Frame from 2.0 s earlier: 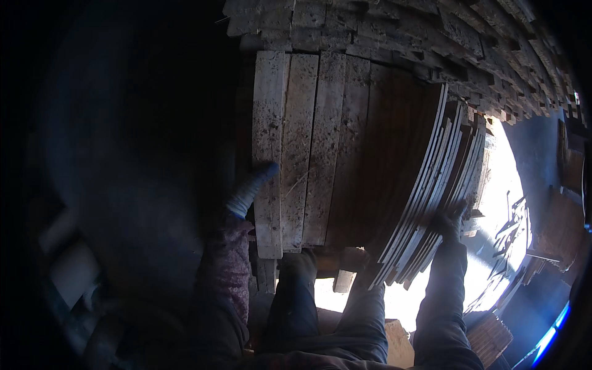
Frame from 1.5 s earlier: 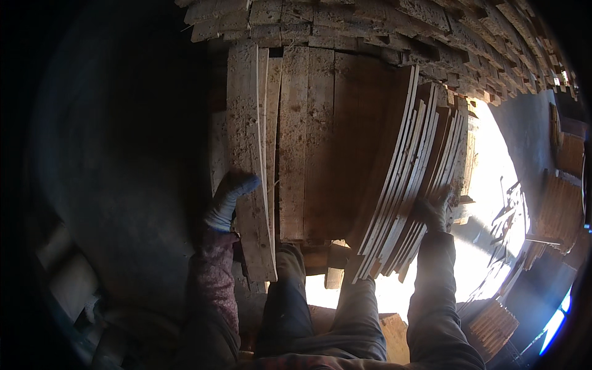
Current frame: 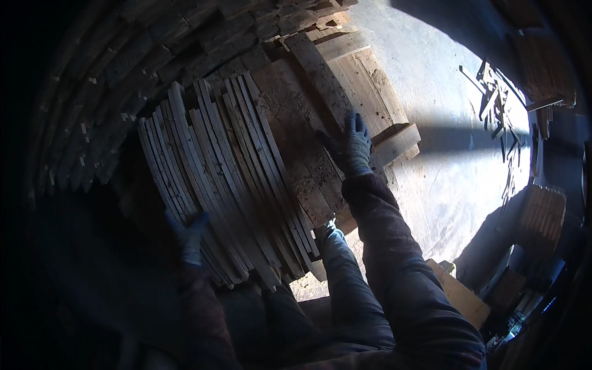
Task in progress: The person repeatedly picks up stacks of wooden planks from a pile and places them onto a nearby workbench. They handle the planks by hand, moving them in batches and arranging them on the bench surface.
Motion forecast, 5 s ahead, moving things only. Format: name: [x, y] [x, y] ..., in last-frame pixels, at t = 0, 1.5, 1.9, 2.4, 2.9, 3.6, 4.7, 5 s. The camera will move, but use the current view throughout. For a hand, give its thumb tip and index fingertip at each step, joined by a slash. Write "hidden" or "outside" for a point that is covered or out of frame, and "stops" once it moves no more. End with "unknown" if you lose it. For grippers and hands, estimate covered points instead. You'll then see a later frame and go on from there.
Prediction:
bundle of wooden planks: [254, 176] [232, 175] [236, 176] hidden hidden hidden [261, 188] [261, 188]
left hand: [209, 214]/[173, 204] [197, 220]/[195, 213] [193, 215]/[201, 212] [438, 300]/[436, 274] [471, 332]/[481, 314] [517, 253]/[515, 243] unknown
right hand: [323, 139]/[351, 114] [295, 209]/[307, 181] [287, 206]/[320, 176] [417, 339]/[422, 333] [437, 369]/[436, 364] [468, 354]/[458, 355] [487, 348]/[479, 353] [507, 329]/[499, 335]

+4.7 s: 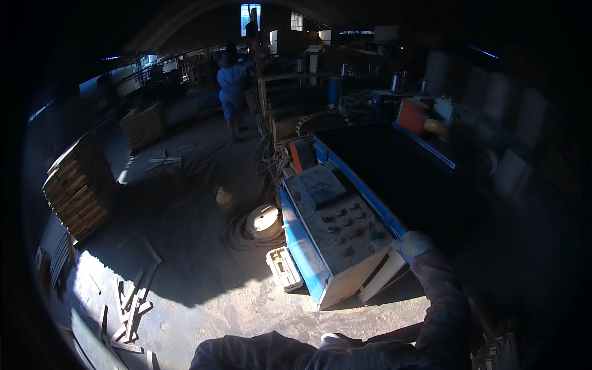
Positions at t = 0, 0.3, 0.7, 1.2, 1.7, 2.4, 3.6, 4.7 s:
left hand: outside/[427, 362] outside unknown
right hand: [395, 244]/[405, 240] [364, 271]/[374, 261] [352, 294]/[362, 288] [384, 327]/[392, 321] outside outside outside outside

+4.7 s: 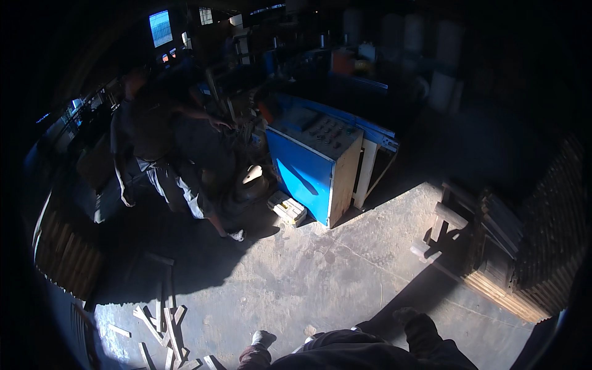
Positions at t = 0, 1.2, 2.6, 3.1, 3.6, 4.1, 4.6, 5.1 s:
left hand: [279, 337]/[273, 338] [304, 333]/[298, 335] [311, 338]/[303, 339] [300, 335]/[294, 338] [308, 330]/[303, 333] [317, 331]/[312, 332] [320, 329]/[314, 335] [319, 331]/[313, 336]
right hand: [398, 314]/[396, 313] [405, 313]/[405, 314] [406, 310]/[406, 313] [396, 311]/[396, 311] [403, 310]/[401, 312] [409, 316]/[407, 314] [412, 312]/[412, 313] [410, 311]/[411, 313]

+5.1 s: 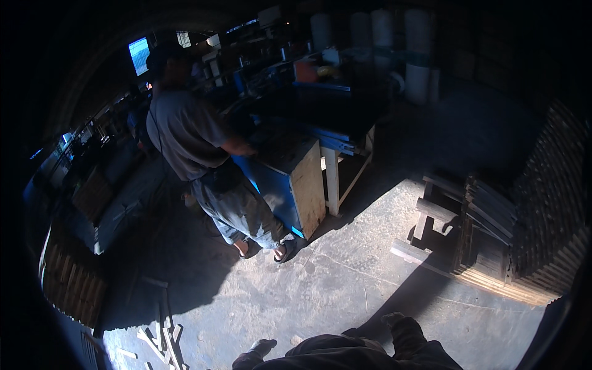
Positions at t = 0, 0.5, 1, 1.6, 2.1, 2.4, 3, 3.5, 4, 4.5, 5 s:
left hand: [277, 341]/[275, 346] [278, 339]/[274, 343] [275, 338]/[269, 339] [274, 334]/[267, 333] [297, 335]/[294, 333] [303, 327]/[301, 326] [333, 248]/[326, 246] [358, 248]/[357, 247] [421, 233]/[416, 235] [395, 227]/[389, 228] [460, 229]/[458, 229]
right hand: [379, 320]/[381, 321] [383, 319]/[381, 319] [374, 317]/[379, 319] [375, 321]/[376, 324] [393, 325]/[395, 325] [400, 322]/[402, 325] [418, 290]/[416, 294] [448, 280]/[448, 286] [468, 252]/[469, 256] [471, 284]/[470, 288] [494, 261]/[493, 266]

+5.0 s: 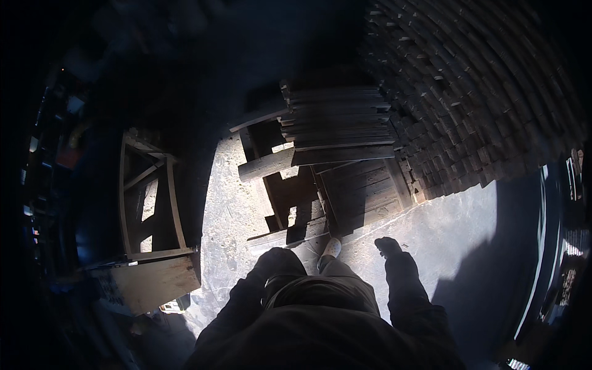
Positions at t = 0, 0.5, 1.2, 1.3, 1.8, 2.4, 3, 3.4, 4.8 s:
bundle of wooden planks: [339, 124] [339, 124] [347, 126] [354, 128] [359, 129] [360, 133] [357, 130] [350, 131] [369, 94]
left hand: [293, 258]/[292, 256] [266, 258]/[260, 259] [317, 112]/[312, 105] [327, 103]/[321, 96] [347, 96]/[343, 98] [347, 103]/[345, 107] [341, 102]/[337, 110] [340, 109]/[340, 112] [331, 96]/[330, 92]
right hand: [383, 245]/[385, 250] [388, 241]/[390, 244] [365, 169]/[362, 177] [363, 167]/[361, 173] [357, 161]/[364, 165] [357, 158]/[365, 167] [358, 164]/[360, 168] [365, 171]/[363, 169] [388, 114]/[393, 108]

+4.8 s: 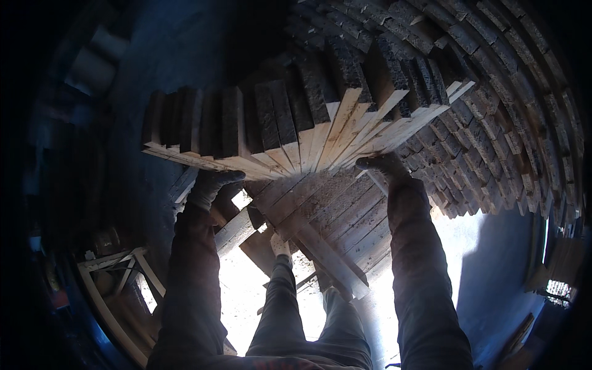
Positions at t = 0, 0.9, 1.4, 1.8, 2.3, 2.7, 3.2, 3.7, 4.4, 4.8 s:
bundle of wooden planks: [305, 129] [373, 190] [400, 364] outside outside outside outside outside outside outside
left hand: [237, 175]/[233, 162] [304, 300]/[272, 260] outside outside outside outside outside outside outside outside
right hand: [357, 163]/[359, 139] [431, 214]/[430, 171] [468, 307]/[477, 255] outside/[432, 369] outside outside outside outside outside outside

